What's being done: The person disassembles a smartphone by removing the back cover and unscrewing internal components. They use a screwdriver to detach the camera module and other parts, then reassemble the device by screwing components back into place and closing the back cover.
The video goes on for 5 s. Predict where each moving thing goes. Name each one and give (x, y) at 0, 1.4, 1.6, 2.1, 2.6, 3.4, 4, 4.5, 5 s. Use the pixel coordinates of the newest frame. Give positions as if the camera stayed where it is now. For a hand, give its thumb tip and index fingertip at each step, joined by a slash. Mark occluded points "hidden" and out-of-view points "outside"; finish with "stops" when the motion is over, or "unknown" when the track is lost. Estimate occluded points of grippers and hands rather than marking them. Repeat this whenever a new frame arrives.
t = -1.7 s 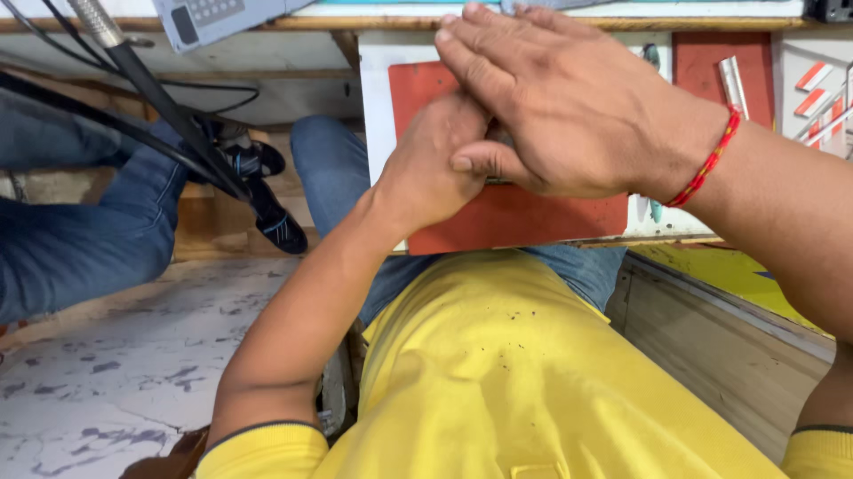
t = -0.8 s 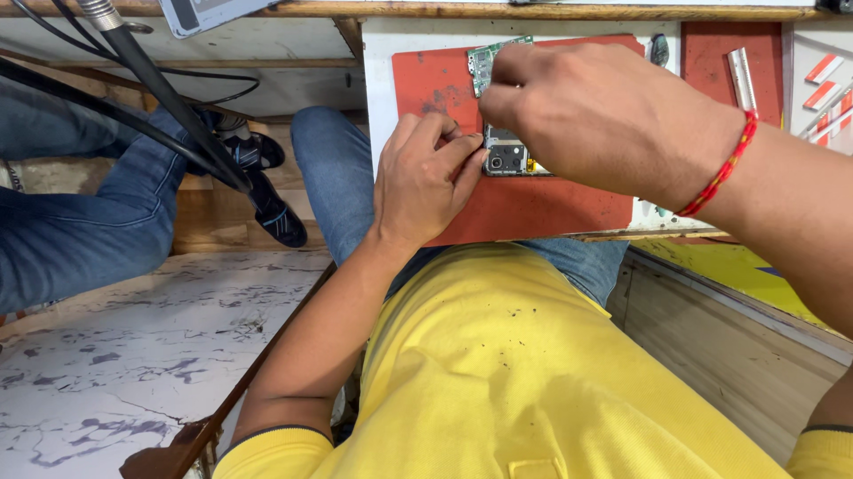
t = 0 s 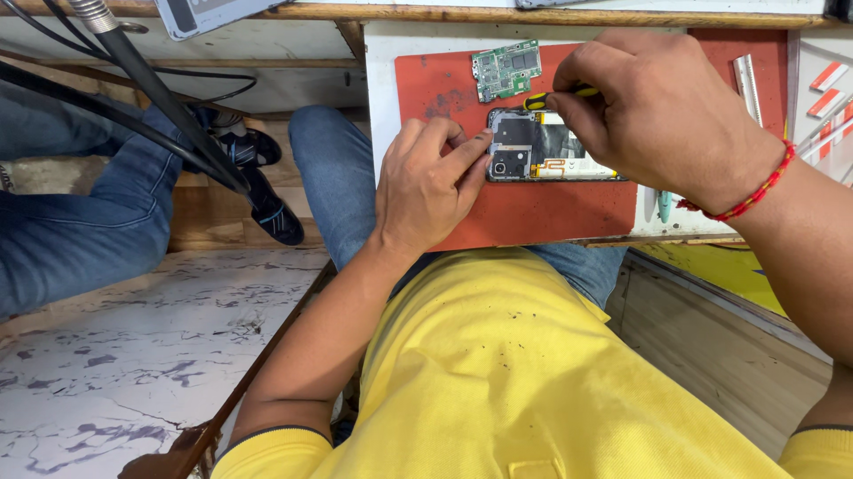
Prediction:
opened smartphone: (557, 146) (566, 147) (569, 143) (570, 146) (595, 136) (663, 127) (480, 172) (469, 181) (475, 183)
yellow and black screwdriver: (560, 97) (626, 155) (623, 198) (636, 187) stops
left hand: (488, 162)/(491, 137) (487, 161)/(484, 141) (488, 160)/(485, 137) (502, 190)/(494, 150) (490, 172)/(458, 117) (462, 166)/(448, 137) (477, 179)/(480, 158) (473, 178)/(474, 159) (479, 181)/(482, 163)
right hand: (557, 102)/(573, 89) (640, 161)/(653, 161) (642, 213)/(645, 208) (599, 171)/(609, 88) (634, 145)/(630, 130) (697, 147)/(694, 141) (531, 201)/(528, 174) (569, 131)/(574, 127) (545, 136)/(560, 132)

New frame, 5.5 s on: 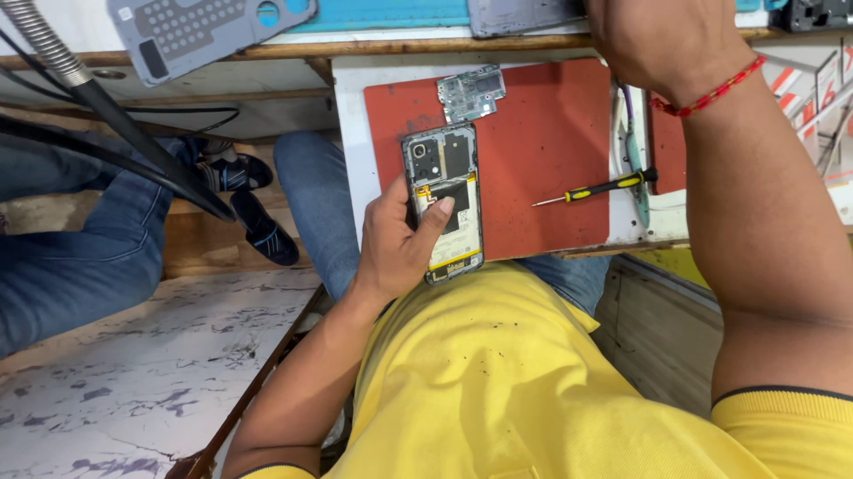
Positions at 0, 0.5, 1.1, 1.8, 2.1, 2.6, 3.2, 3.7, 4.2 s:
opened smartphone: (444, 204) (446, 203) (479, 212) (493, 191) (493, 191) (502, 192) (521, 182) (512, 187) (481, 198)
yellow and black screwdriver: (600, 188) (600, 188) (600, 188) (600, 188) (600, 188) (600, 188) (600, 188) (600, 188) (609, 215)
ejector pin with white strap: hidden hidden (622, 136) (527, 150) (524, 152) (531, 152) (571, 201) (604, 241) (615, 123)
left hand: (450, 200)/(449, 184) (451, 200)/(447, 187) (478, 211)/(479, 162) (492, 214)/(497, 155) (491, 215)/(496, 157) (494, 220)/(494, 164) (502, 227)/(504, 173) (499, 211)/(505, 154) (485, 200)/(484, 131)

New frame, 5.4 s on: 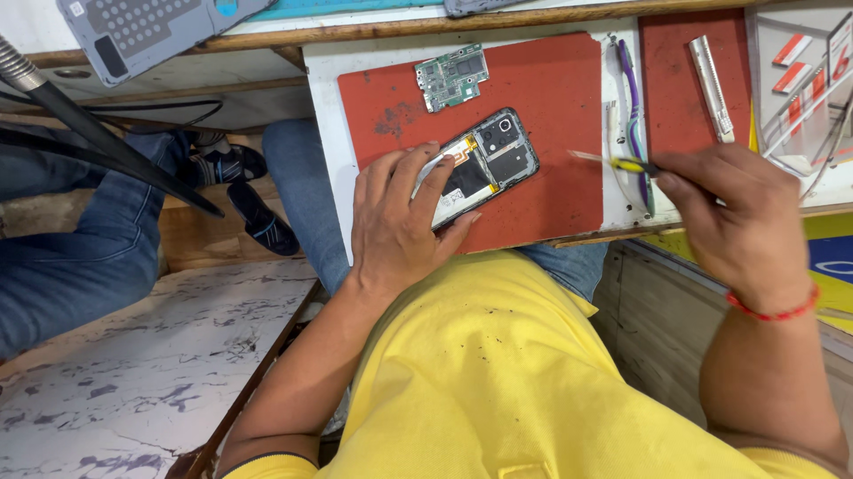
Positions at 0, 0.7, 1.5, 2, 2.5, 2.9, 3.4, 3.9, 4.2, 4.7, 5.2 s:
yellow and black screwdriver: (642, 168) (581, 125) (543, 116) (519, 111) (532, 100) (542, 103) (542, 105) (542, 107) (538, 108) (537, 106) (545, 105)
right hand: (658, 181)/(662, 168) (578, 123)/(594, 121) (578, 128)/(565, 123) (548, 102)/(549, 96) (546, 104)/(557, 85) (558, 107)/(566, 89) (556, 111)/(567, 93) (559, 111)/(566, 97) (559, 111)/(566, 97) (562, 110)/(565, 96) (546, 124)/(557, 93)

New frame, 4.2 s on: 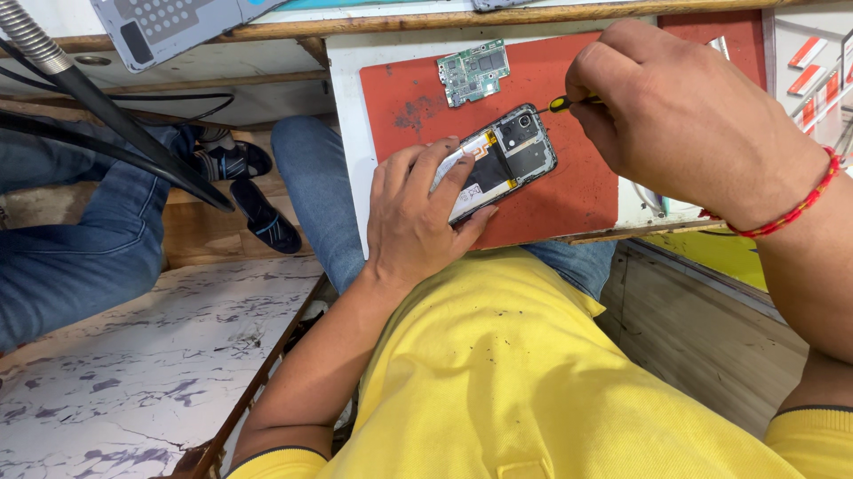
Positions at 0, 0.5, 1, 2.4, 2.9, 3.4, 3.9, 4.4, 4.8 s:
opened smartphone: (486, 162) (487, 162) (487, 162) (487, 165) (487, 171) (515, 133) (518, 125) (477, 121) (444, 179)
yellow and black screwdriver: (569, 102) (569, 101) (577, 99) (568, 97) (602, 102) (711, 105) (727, 96) (708, 105) (629, 153)
left hand: (487, 214)/(467, 158) (488, 213)/(467, 158) (488, 212)/(467, 157) (487, 215)/(468, 161) (488, 214)/(449, 144) (479, 169)/(493, 147) (505, 181)/(527, 164) (452, 154)/(446, 126) (424, 177)/(417, 153)
right hand: (583, 109)/(591, 95) (586, 107)/(590, 94) (570, 121)/(583, 91) (567, 116)/(578, 87) (609, 110)/(614, 98) (711, 116)/(747, 123) (717, 116)/(751, 130) (710, 118)/(736, 133) (645, 120)/(638, 112)

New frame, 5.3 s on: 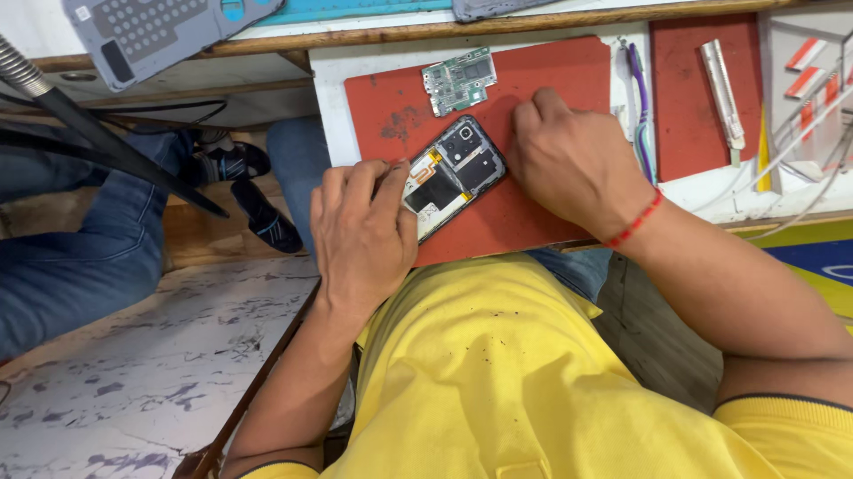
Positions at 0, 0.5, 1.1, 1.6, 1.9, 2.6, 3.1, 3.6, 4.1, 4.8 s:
opened smartphone: (437, 184) (451, 181) (476, 165) (473, 167) (475, 166) (474, 166) (472, 164) (500, 150) (504, 139) (500, 139)
yellow and black screwdriver: hidden hidden (639, 152) (611, 177) (608, 178) (553, 173) (606, 146) (605, 181) (526, 198) (476, 198)
left hand: (410, 206)/(408, 161) (462, 224)/(431, 152) (479, 214)/(448, 142) (477, 214)/(444, 146) (479, 216)/(446, 146) (478, 217)/(444, 147) (477, 218)/(436, 142) (480, 226)/(440, 134) (462, 216)/(427, 140) (461, 217)/(426, 147)

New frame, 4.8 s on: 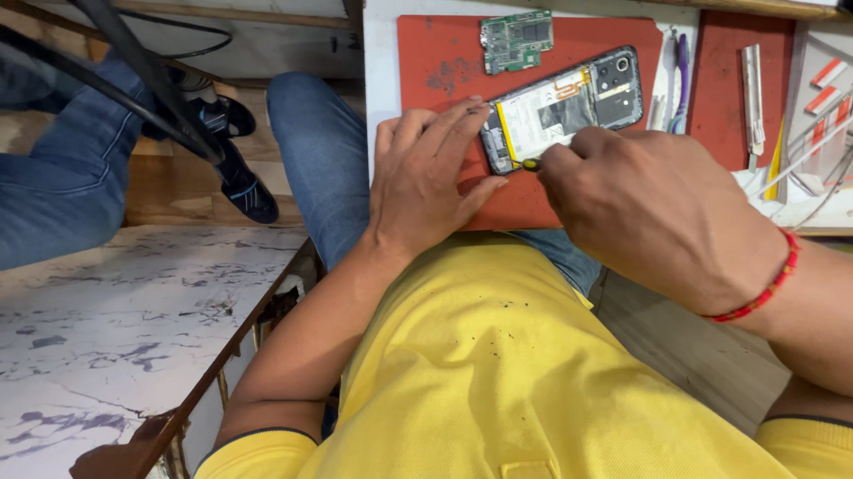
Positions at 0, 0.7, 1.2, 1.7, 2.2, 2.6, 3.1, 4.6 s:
yellow and black screwdriver: (533, 165) (524, 168) (517, 170) (525, 160) (526, 161) (552, 152) (568, 175) (539, 165)
left hand: (500, 189)/(483, 108) (500, 191)/(484, 112) (497, 191)/(492, 115) (498, 185)/(489, 119) (501, 185)/(491, 127) (500, 184)/(491, 128) (501, 184)/(490, 129) (500, 186)/(489, 121)
right hand: (562, 182)/(578, 179) (556, 189)/(562, 166) (557, 183)/(555, 161) (567, 171)/(556, 144) (571, 166)/(564, 146) (568, 169)/(573, 148) (581, 187)/(591, 177) (554, 182)/(551, 154)

